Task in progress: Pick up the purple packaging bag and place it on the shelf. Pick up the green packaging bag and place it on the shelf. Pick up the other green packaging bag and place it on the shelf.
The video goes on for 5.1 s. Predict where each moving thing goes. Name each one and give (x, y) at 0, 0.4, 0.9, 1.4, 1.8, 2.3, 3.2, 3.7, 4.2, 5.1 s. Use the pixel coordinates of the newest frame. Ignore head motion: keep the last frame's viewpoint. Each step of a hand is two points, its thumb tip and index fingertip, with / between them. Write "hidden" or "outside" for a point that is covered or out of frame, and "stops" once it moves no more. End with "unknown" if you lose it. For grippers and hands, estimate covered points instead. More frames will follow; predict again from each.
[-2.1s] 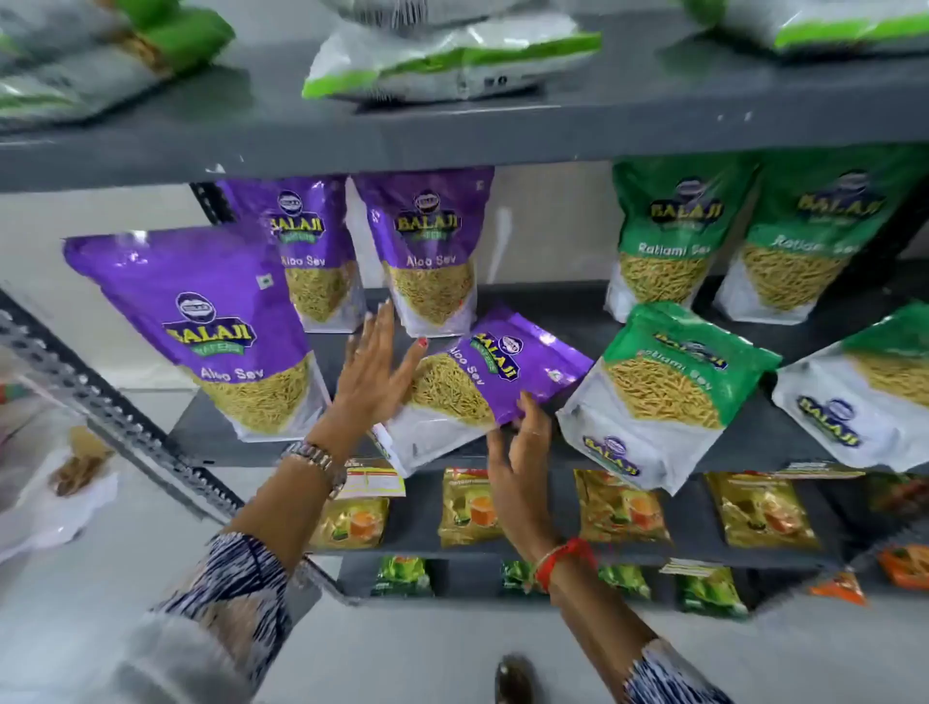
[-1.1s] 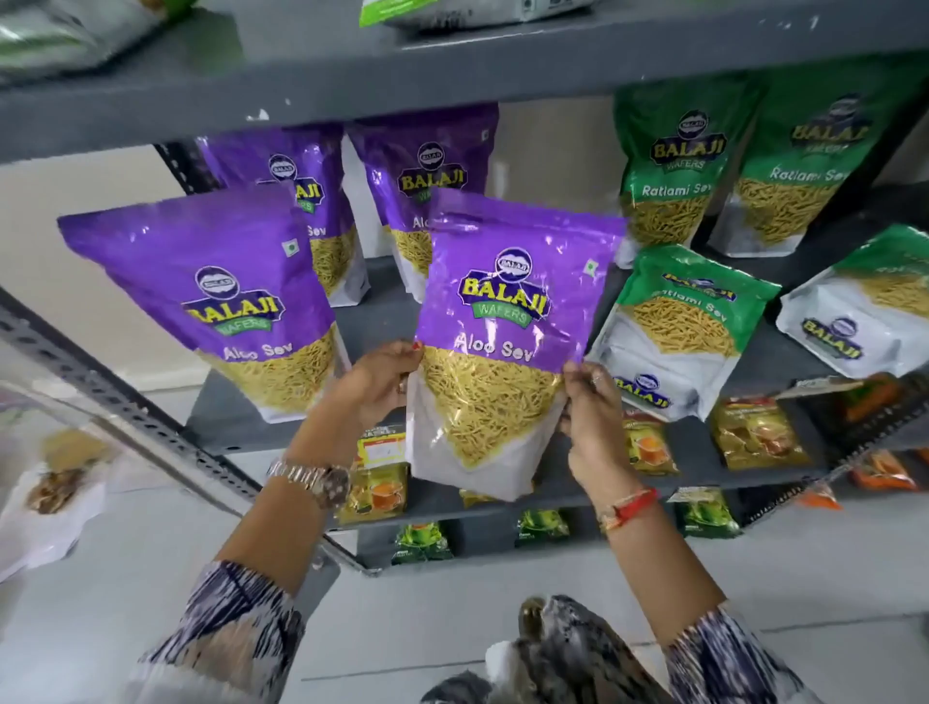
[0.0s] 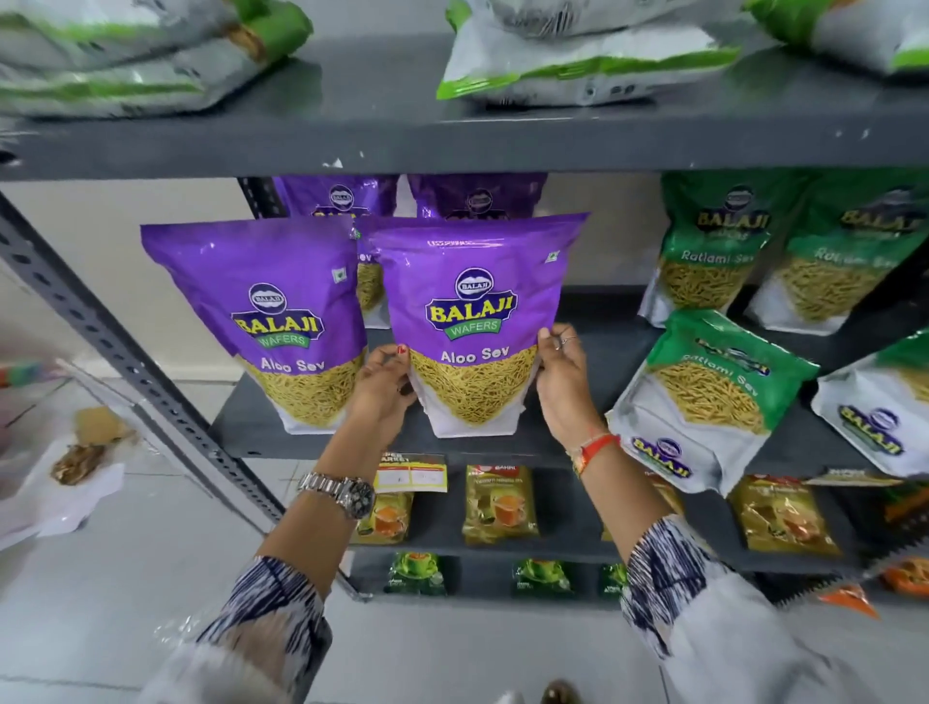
green Ratlami Sev bag: (708, 399) (708, 399) (708, 399) (713, 398) (738, 388) (799, 373) (721, 317) stops
green Ratlami Sev bag: (883, 406) (883, 406) (883, 406) (883, 406) (883, 406) (883, 406) (883, 406) (903, 404) (893, 415) outside
left hand: (407, 356)/(408, 355) (408, 357)/(411, 344) (554, 381)/(567, 380) (650, 373)/(659, 387) (639, 404)/(667, 409) (659, 418)/(693, 418) (638, 359)/(619, 345) (879, 358)/(869, 341) (889, 370)/(878, 370) (859, 424)/(914, 430)
right hand: (540, 330)/(535, 332) (532, 336)/(529, 331) (756, 399)/(762, 394) (747, 433)/(745, 436) (786, 441)/(790, 437) (881, 437)/(885, 442) (790, 357)/(784, 346) outside outside outside

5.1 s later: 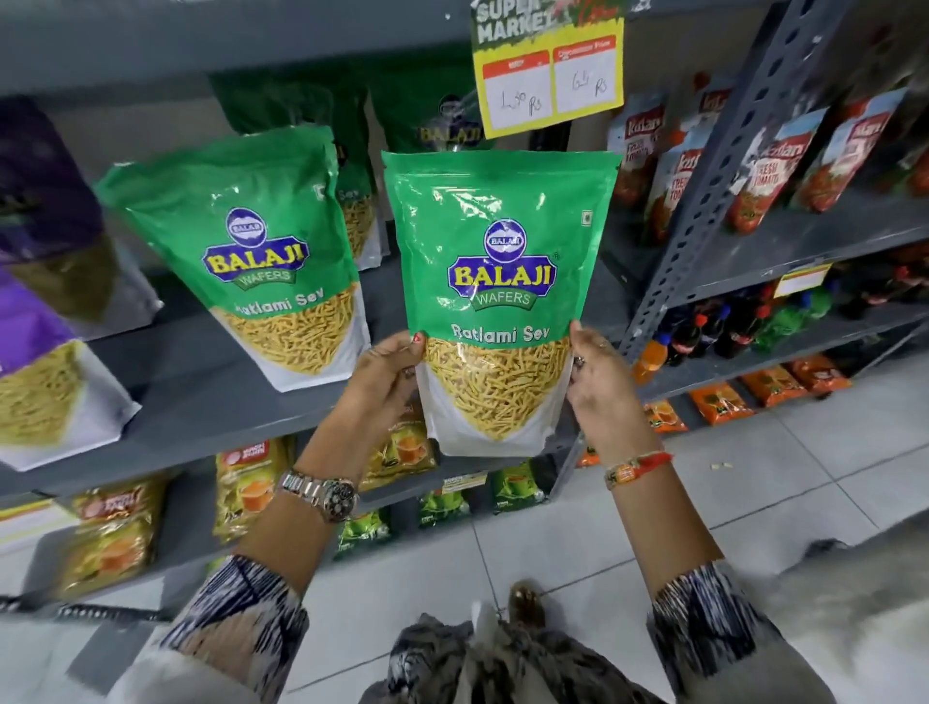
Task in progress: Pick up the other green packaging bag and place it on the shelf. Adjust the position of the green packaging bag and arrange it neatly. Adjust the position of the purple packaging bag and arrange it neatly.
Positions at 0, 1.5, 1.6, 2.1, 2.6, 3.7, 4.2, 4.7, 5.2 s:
purple Aloo Sev bag: (46, 380) (46, 380) (46, 380) (46, 380) (46, 380) (46, 380) (46, 380) outside outside
green Ratlami Sev bag: (264, 269) (264, 269) (264, 269) (264, 269) (282, 277) (346, 271) (372, 279) stops
green Ratlami Sev bag: (498, 302) (505, 248) (506, 246) stops
left hand: (423, 351)/(430, 351) (465, 295)/(469, 286) (465, 294)/(469, 287) (345, 351)/(361, 351) (234, 308)/(233, 316) (296, 318)/(284, 301) (22, 419)/(18, 406) outside outside
right hand: (567, 329)/(564, 335) (546, 253)/(531, 256) (548, 259)/(532, 259) (515, 313)/(527, 303) (341, 300)/(356, 294) (395, 299)/(411, 296) (201, 387)/(210, 373) (56, 362)/(62, 359) (20, 367)/(58, 355)

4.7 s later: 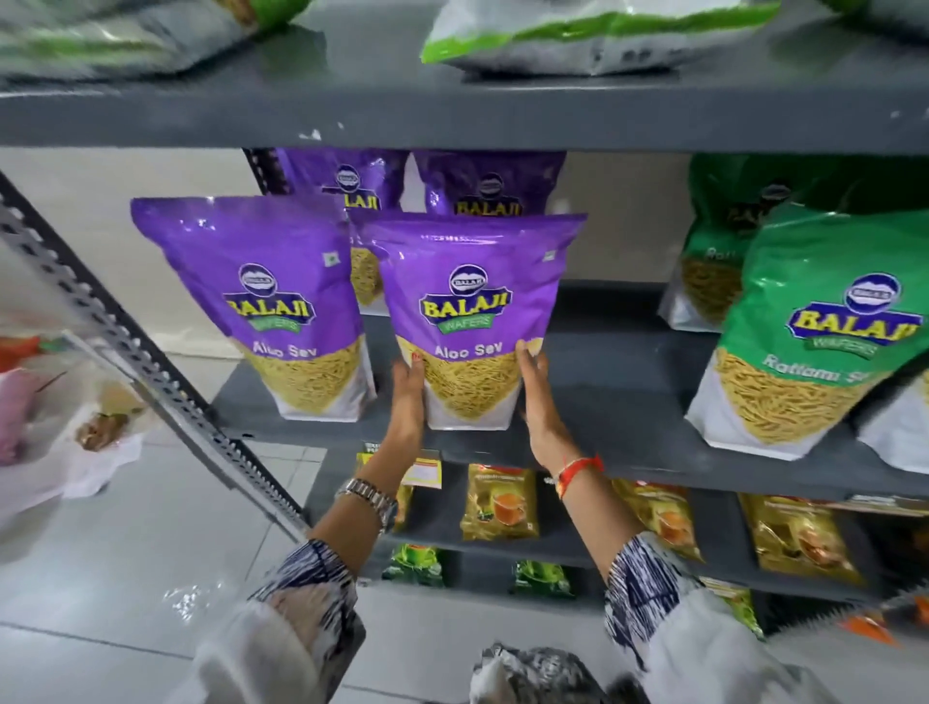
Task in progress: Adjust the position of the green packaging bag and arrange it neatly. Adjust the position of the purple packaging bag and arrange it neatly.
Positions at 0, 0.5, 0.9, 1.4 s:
left hand: (421, 356)/(414, 353) (411, 356)/(407, 347) (287, 401)/(286, 392) (254, 359)/(242, 351)
right hand: (517, 346)/(511, 343) (500, 344)/(502, 337) (458, 393)/(475, 380) (317, 365)/(361, 350)

